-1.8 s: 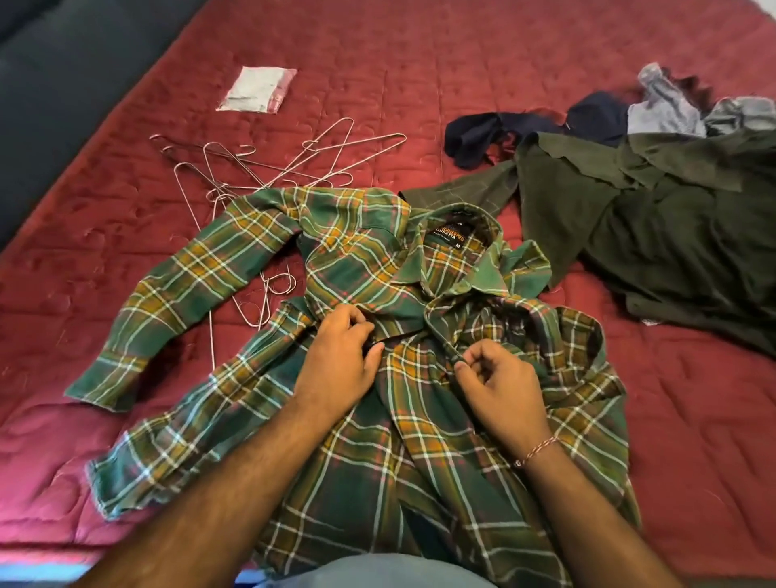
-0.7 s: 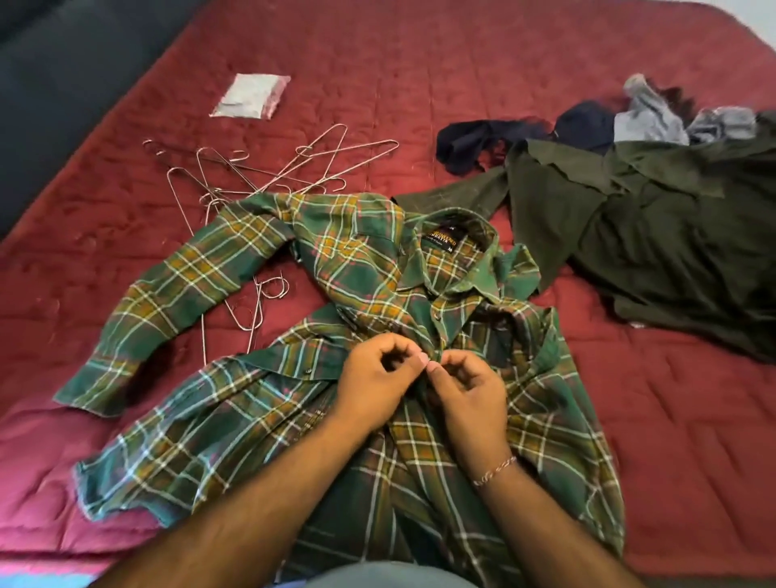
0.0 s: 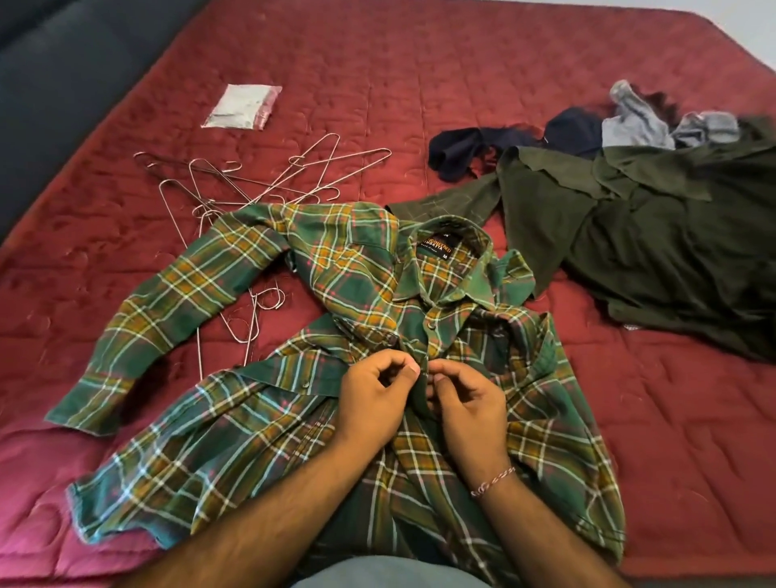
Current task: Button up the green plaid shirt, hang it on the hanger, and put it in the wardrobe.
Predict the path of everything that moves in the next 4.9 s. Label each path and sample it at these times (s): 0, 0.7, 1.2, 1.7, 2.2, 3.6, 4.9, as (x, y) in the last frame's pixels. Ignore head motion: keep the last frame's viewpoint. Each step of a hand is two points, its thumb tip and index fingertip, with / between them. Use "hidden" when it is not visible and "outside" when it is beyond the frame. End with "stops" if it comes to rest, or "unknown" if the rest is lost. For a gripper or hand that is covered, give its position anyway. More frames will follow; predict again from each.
green plaid shirt: (412, 382) (406, 389) (406, 394) (431, 290) (404, 326) (403, 335) (402, 408)
left hand: (411, 367)/(418, 369) (412, 372)/(418, 384) (390, 394)/(390, 372) (367, 79)/(380, 80) (391, 343)/(394, 350) (406, 365)/(404, 371) (362, 381)/(373, 381)
right hand: (439, 376)/(427, 367) (428, 378)/(426, 370) (441, 408)/(441, 400) (529, 83)/(544, 95) (430, 353)/(436, 359) (415, 371)/(413, 356) (409, 410)/(410, 392)

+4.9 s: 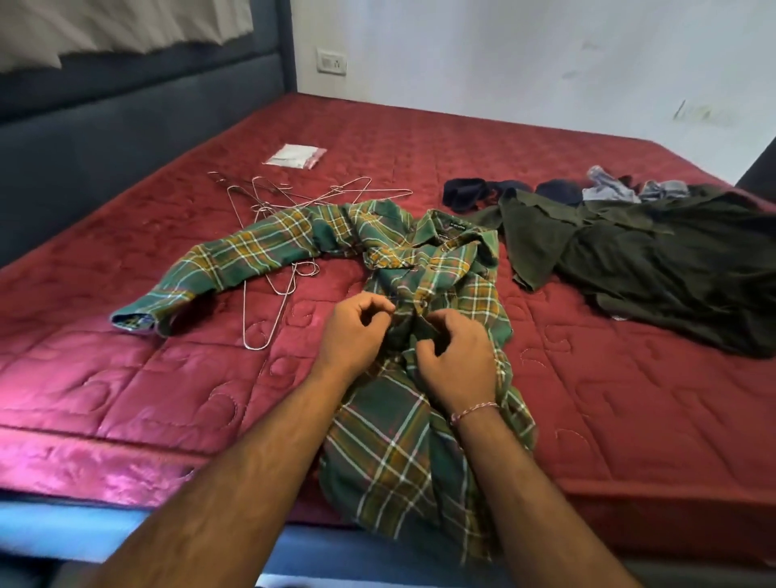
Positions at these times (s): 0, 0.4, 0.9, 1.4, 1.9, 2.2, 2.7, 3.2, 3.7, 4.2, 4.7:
green plaid shirt: (418, 339) (421, 346) (417, 364) (419, 375) (418, 381) (421, 380) (415, 379) (424, 387) (421, 379) (399, 424) (394, 426)
left hand: (385, 313)/(396, 310) (393, 281)/(399, 280) (369, 365)/(343, 365) (416, 434)/(418, 432) (419, 430)/(429, 438) (421, 434)/(433, 443) (407, 409)/(420, 414) (400, 474)/(406, 453) (362, 162)/(366, 161) (408, 559)/(393, 551) (399, 539)/(397, 548)
right hand: (425, 340)/(426, 327) (449, 294)/(453, 304) (469, 380)/(474, 395) (448, 453)/(450, 437) (437, 454)/(442, 438) (445, 446)/(436, 432) (444, 438)/(440, 430) (440, 489)/(438, 490) (559, 254)/(578, 274) (431, 546)/(433, 553) (429, 555)/(439, 538)

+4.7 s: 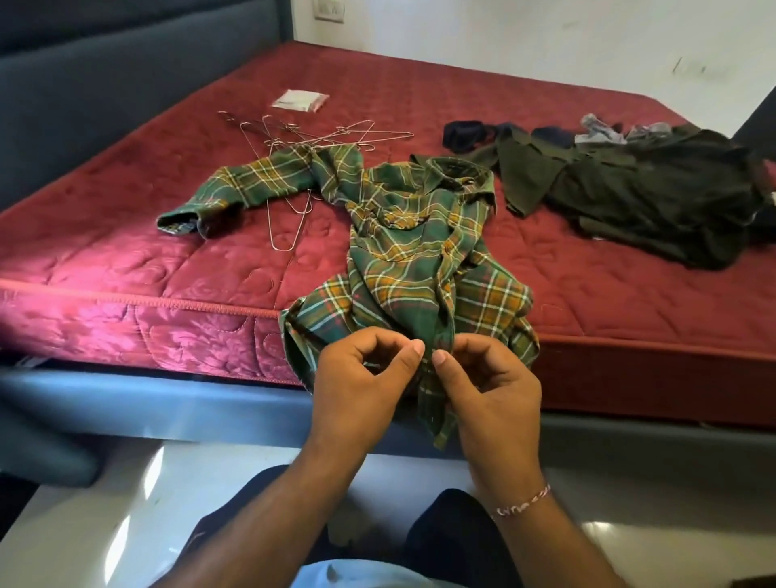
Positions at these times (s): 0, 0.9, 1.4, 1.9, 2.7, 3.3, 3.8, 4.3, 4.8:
green plaid shirt: (412, 267) (413, 268) (415, 268) (414, 278) stops
left hand: (416, 344)/(415, 349) (416, 331)/(432, 356) (412, 333)/(428, 342) (383, 407)/(389, 383) (397, 400)/(400, 393) (396, 388)/(396, 390) (400, 378)/(407, 382) (397, 374)/(416, 382) (407, 391)/(412, 369)
right hand: (438, 357)/(445, 345) (432, 344)/(430, 331) (426, 380)/(435, 359) (427, 396)/(438, 391) (421, 408)/(421, 390) (416, 401)/(422, 388) (427, 395)/(419, 380) (413, 394)/(409, 379) (428, 378)/(426, 366)

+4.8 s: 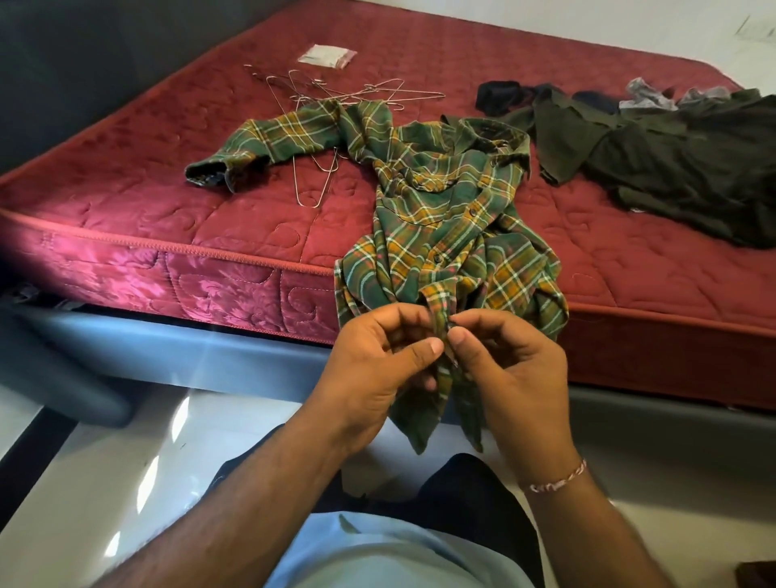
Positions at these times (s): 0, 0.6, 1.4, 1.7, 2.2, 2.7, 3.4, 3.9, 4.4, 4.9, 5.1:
green plaid shirt: (444, 242) (433, 233) (427, 218) (424, 227) (434, 211) (435, 192) (433, 198) (433, 198) (443, 225) (458, 184) (463, 190)
wire hanger: (312, 164) (312, 164) (312, 164) (308, 160) (299, 144) (289, 92) outside (412, 91) (419, 105) (467, 92) (490, 112)
left hand: (434, 347)/(440, 325) (413, 153)/(417, 136) (356, 111)/(355, 118) (324, 157)/(296, 152) (308, 118)/(298, 122) (287, 64)/(291, 65) outside (340, 27)/(346, 39) (335, 51)/(341, 69) (391, 49)/(398, 59) (418, 70)/(426, 80)
right hand: (457, 333)/(455, 322) (481, 138)/(483, 124) (369, 161)/(355, 168) (355, 156)/(358, 165) (315, 146)/(319, 138) (323, 117)/(318, 116) (346, 74)/(335, 71) (483, 100)/(477, 98) (515, 141)/(518, 131) (517, 85)/(508, 83) (513, 85)/(509, 99)

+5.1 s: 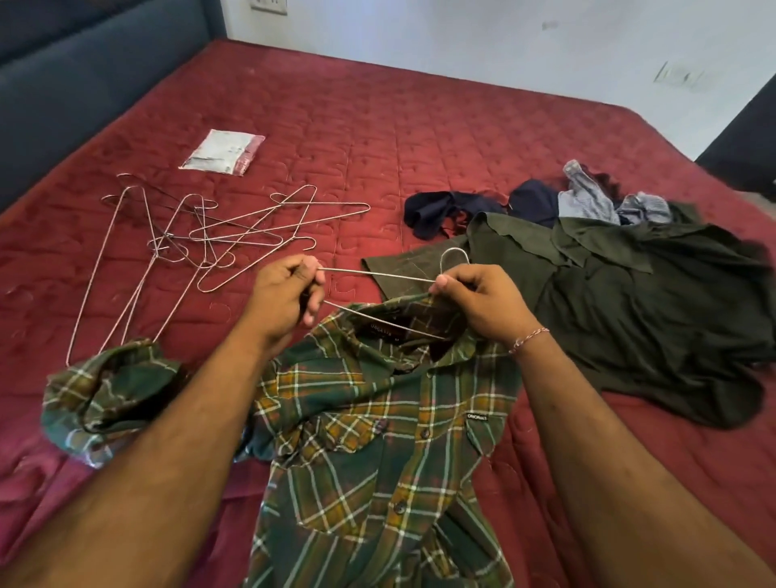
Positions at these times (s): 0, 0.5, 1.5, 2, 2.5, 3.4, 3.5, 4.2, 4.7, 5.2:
green plaid shirt: (382, 449) (388, 448) (361, 437) (360, 442) (362, 435) (356, 437) (353, 438) (371, 442) (366, 435) (362, 431)
wire hanger: (412, 303) (429, 292) (413, 316) (410, 319) (406, 314) (393, 315) (390, 318) (380, 319) (376, 305) (376, 305)
left hand: (314, 262)/(324, 281) (342, 307)/(348, 321) (317, 272)/(330, 265) (306, 289)/(321, 274) (301, 281)/(313, 264) (285, 274)/(291, 275) (287, 268)/(296, 273) (344, 326)/(350, 306) (355, 313)/(359, 312) (372, 328)/(373, 333)
right hand: (437, 280)/(433, 296) (464, 269)/(445, 284) (443, 312)/(443, 325) (445, 311)/(445, 327) (443, 308)/(441, 322) (434, 301)/(430, 315) (422, 316)/(421, 327) (414, 327)/(437, 293) (411, 329)/(414, 325) (388, 343)/(409, 323)

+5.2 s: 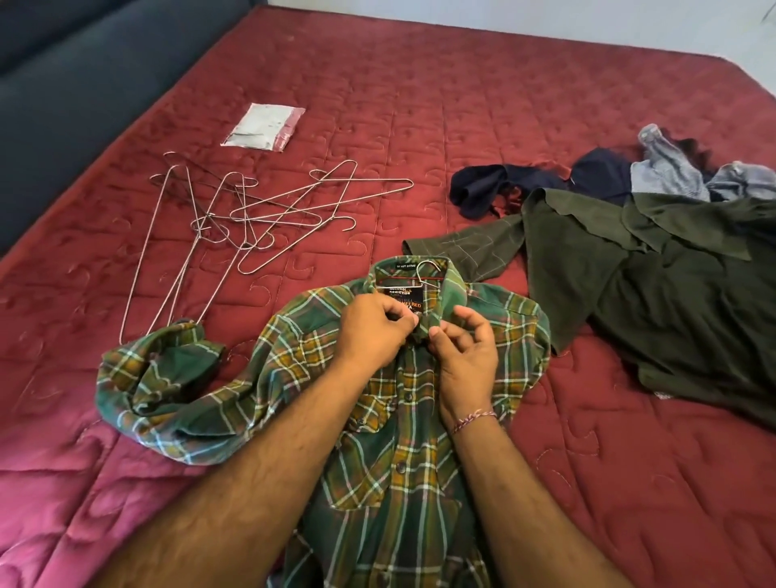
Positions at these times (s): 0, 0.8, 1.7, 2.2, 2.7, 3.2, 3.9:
green plaid shirt: (400, 424) (400, 430) (404, 432) (403, 437) (401, 436) (415, 419) (306, 405)
wire hanger: (416, 291) (416, 291) (416, 291) (416, 291) (416, 291) (414, 294) (316, 206)
left hand: (414, 317)/(414, 324) (404, 330)/(411, 334) (417, 346)/(419, 330) (421, 332)/(415, 344) (411, 339)/(414, 349) (413, 337)/(413, 339) (328, 201)/(322, 198)
right hand: (431, 334)/(454, 313) (417, 338)/(434, 304) (438, 343)/(446, 332) (430, 344)/(439, 310) (428, 339)/(448, 317) (424, 286)/(424, 266) (401, 189)/(406, 126)

